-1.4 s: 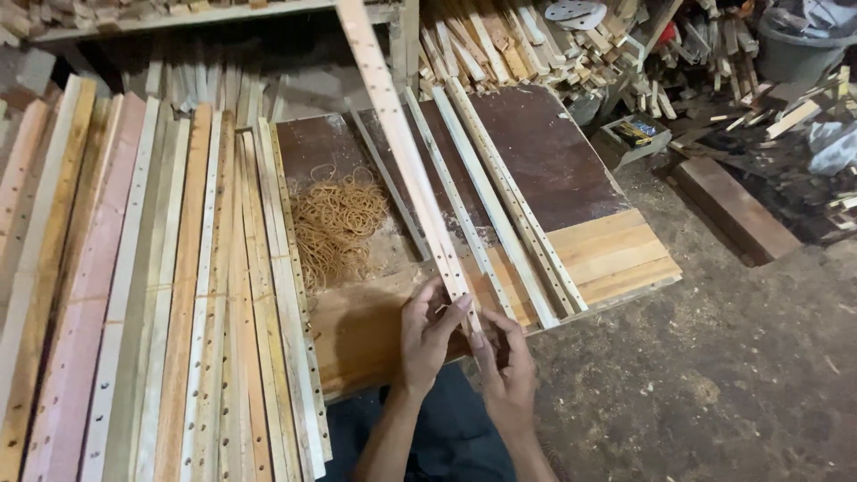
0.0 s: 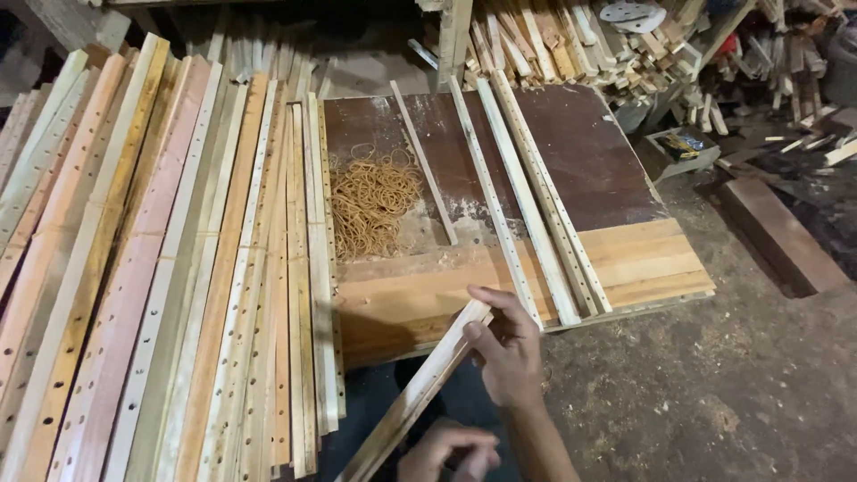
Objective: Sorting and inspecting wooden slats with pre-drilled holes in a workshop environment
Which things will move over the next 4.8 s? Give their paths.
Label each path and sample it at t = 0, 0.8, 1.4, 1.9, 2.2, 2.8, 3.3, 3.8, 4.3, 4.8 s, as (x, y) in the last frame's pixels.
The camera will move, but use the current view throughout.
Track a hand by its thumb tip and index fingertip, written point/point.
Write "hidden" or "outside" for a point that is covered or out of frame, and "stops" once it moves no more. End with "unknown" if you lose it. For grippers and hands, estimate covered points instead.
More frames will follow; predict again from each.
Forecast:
pair of pinkish drilled wooden slats: (402, 415) (423, 312) (418, 293) (432, 295) (447, 289) (450, 289) (469, 310) (447, 278) (486, 329) (494, 321)
tan rubber band: hidden hidden hidden (433, 254) (471, 255) (472, 247) (492, 277) (465, 241) (520, 296) (565, 250)
left hand: (478, 451)/(495, 440) (419, 332)/(416, 300) (415, 309)/(410, 322) (425, 318)/(409, 274) (448, 313)/(442, 321) (444, 319)/(442, 291) (469, 331)/(464, 335) (443, 309)/(433, 319) (483, 352)/(470, 356) (473, 365)/(466, 360)
right hand: (468, 323)/(471, 293) (457, 265)/(436, 265) (395, 241)/(403, 249) (458, 263)/(454, 256) (483, 271)/(475, 269) (523, 258)/(517, 253) (511, 298)/(499, 298) (572, 355)/(542, 364) (508, 307)/(511, 288) (566, 253)/(597, 224)

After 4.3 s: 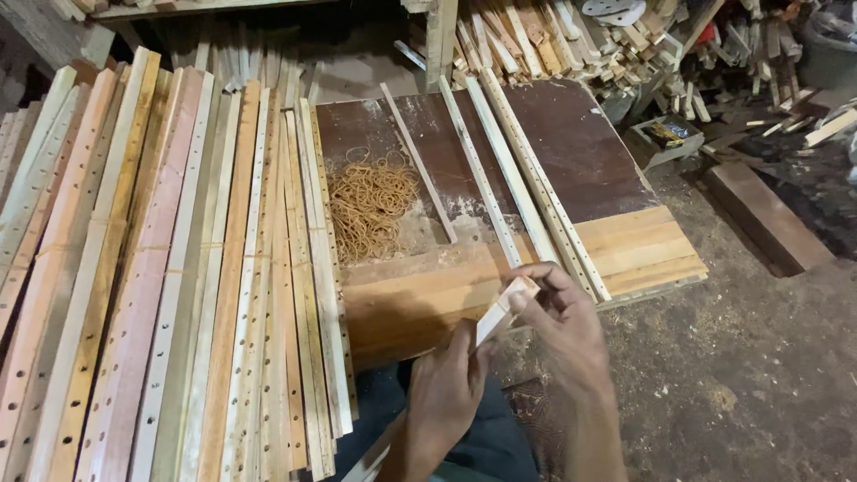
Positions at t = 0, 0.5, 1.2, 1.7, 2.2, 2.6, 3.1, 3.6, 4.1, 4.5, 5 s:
pair of pinkish drilled wooden slats: (490, 321) (497, 312) (471, 308) (468, 296) (487, 298) (476, 279) (488, 299) (445, 287) (291, 287) (96, 325) (57, 331)
tan rubber band: (522, 287) (563, 239) (526, 215) (525, 225) (524, 236) (500, 245) (486, 294) (438, 280) hidden hidden hidden
left hand: (488, 344)/(476, 348) (479, 357)/(472, 353) (460, 355)/(445, 369) (462, 337)/(457, 343) (491, 348)/(480, 346) (455, 344)/(454, 361) (463, 356)/(456, 368) (431, 361)/(434, 336) (280, 407)/(297, 335) outside/(50, 398) outside/(32, 411)
right hand: (511, 298)/(512, 280) (564, 242)/(593, 212) (542, 223)/(540, 223) (482, 321)/(475, 319) (541, 244)/(532, 247) (502, 263)/(494, 269) (494, 275)/(522, 248) (439, 285)/(464, 238) (226, 238)/(247, 189) outside/(47, 200) (22, 263)/(40, 237)

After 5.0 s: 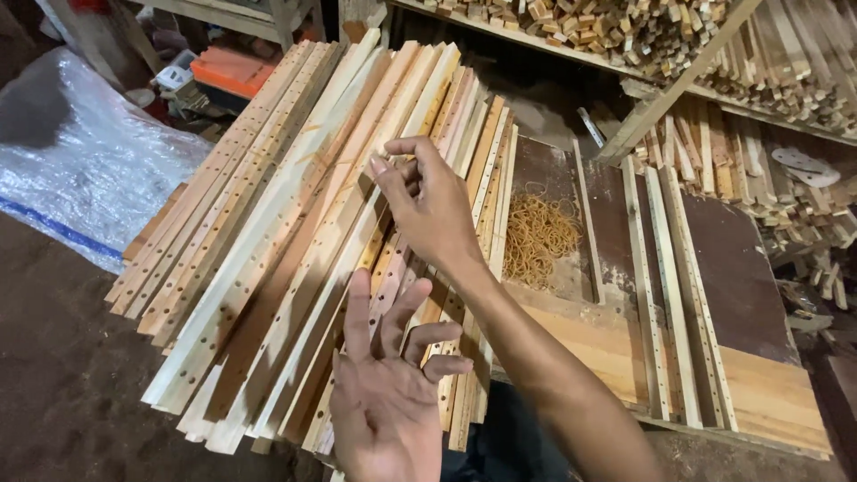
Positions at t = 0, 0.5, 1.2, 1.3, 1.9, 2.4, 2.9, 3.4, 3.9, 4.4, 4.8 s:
white drilled wooden slat: (672, 288) (672, 288) (672, 288) (672, 288) (672, 288) (670, 286) (641, 240) (638, 257) (635, 262) (638, 265) (640, 259)
tan drilled wooden slat: (690, 291) (690, 291) (690, 291) (690, 291) (690, 291) (690, 291) (690, 291) (690, 291) (695, 292) (690, 300) (739, 259)
left hand: (338, 357)/(359, 278) (434, 366)/(425, 300) (671, 369)/(672, 360) (692, 367)/(685, 357) (683, 357)/(677, 352) (680, 351)/(672, 350) (667, 342)/(644, 343) (660, 344)/(644, 343) (652, 345)/(638, 345) stops
right hand: (379, 168)/(386, 155) (460, 195)/(455, 174) (685, 347)/(668, 344) (677, 353)/(663, 347) (710, 375)/(711, 359) (691, 394)/(686, 348) (664, 371)/(672, 343) (709, 389)/(717, 377) (695, 384)/(714, 367) (687, 380)/(697, 375) (701, 380)/(741, 355)

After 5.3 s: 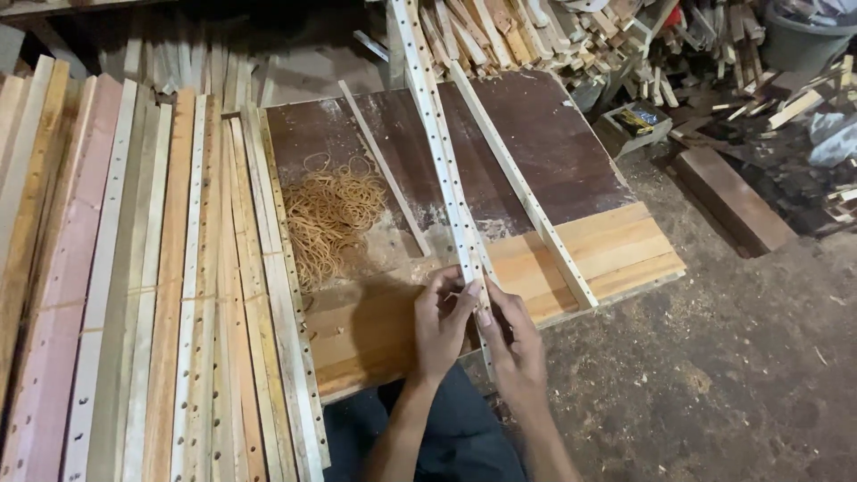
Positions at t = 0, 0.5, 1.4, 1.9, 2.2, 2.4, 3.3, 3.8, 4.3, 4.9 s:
tan drilled wooden slat: (451, 174) (453, 176) (488, 195) (488, 199) (488, 199) (488, 199) (488, 199) (488, 199) (488, 199) (495, 194)
pale cream drilled wooden slat: (520, 183) (520, 183) (520, 183) (520, 183) (531, 154) (527, 147) (445, 173) (545, 159) (525, 189) (530, 195)
right hand: (483, 317)/(486, 279) (480, 322)/(485, 284) (529, 277)/(527, 265) (566, 253)/(579, 234) (571, 254)/(568, 251) (554, 278)/(544, 253) (490, 320)/(489, 287) (559, 272)/(568, 251) (559, 276)/(563, 261) (521, 282)/(529, 269)

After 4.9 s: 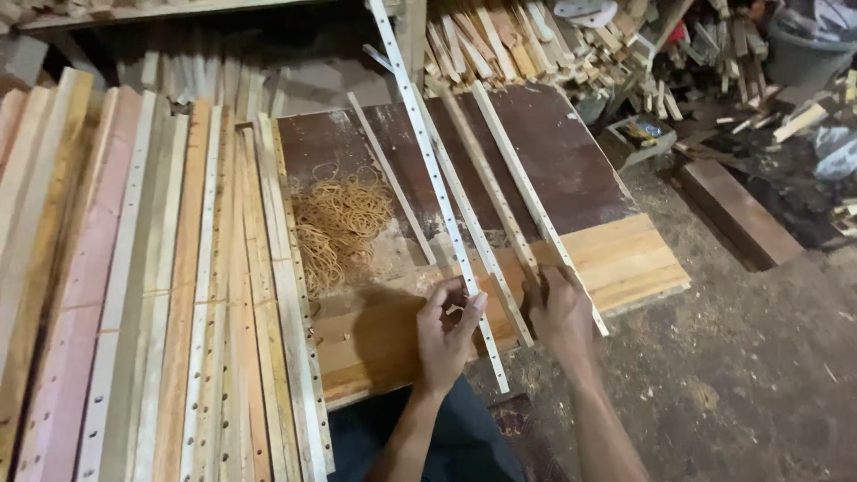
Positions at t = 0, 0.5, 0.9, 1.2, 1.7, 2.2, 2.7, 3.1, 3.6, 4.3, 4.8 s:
white drilled wooden slat: (441, 195) (425, 191) (433, 193) (440, 188) (441, 188) (436, 186) (361, 203) (326, 467) outside (423, 402) (415, 370)
tan drilled wooden slat: (499, 204) (437, 187) (441, 190) (448, 185) (450, 186) (448, 183) (373, 191) (334, 466) outside (401, 406) (384, 375)
left hand: (480, 296)/(475, 284) (477, 296)/(475, 290) (476, 295)/(479, 289) (481, 296)/(481, 288) (484, 298)/(483, 289) (483, 300)/(483, 294) (478, 315)/(477, 309) (483, 402)/(464, 355) outside (413, 431)/(403, 392) (411, 397)/(385, 414)
right hand: (525, 291)/(533, 278) (498, 329)/(500, 293) (496, 328)/(492, 297) (497, 328)/(495, 298) (497, 326)/(498, 296) (490, 328)/(487, 296) (516, 362)/(520, 338) (563, 350)/(560, 336) (498, 383)/(493, 374) (427, 393)/(428, 350) (396, 281)/(391, 272)

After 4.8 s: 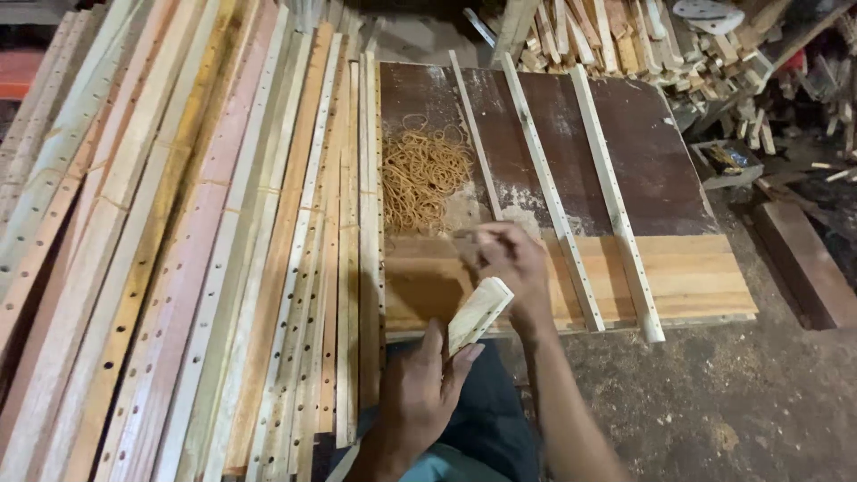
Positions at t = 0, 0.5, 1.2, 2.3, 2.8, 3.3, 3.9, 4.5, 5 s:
white drilled wooden slat: (485, 325) (476, 312) (510, 302) (526, 299) (546, 330) (553, 339) (549, 338) (553, 342) (539, 310)
tan drilled wooden slat: (473, 317) (464, 304) (498, 294) (514, 289) (539, 321) (544, 326) (539, 325) (543, 329) (530, 300)
tan rubber band: hidden (446, 202) (520, 257) (525, 281) (596, 253) (688, 218) (679, 193) (686, 197) (592, 254)
left hand: (478, 349)/(447, 359) (467, 335)/(445, 337) (504, 326)/(481, 334) (518, 325)/(495, 324) (544, 345)/(519, 339) (521, 371)/(495, 361) (518, 371)/(494, 373) (524, 379)/(493, 375) (514, 354)/(491, 353)
right hand: (484, 239)/(476, 231) (453, 200)/(448, 198) (544, 261)/(532, 257) (591, 308)/(596, 256) (566, 306)/(550, 294) (697, 226)/(760, 194) (689, 212)/(706, 200) (719, 208)/(712, 207) (600, 287)/(581, 284)

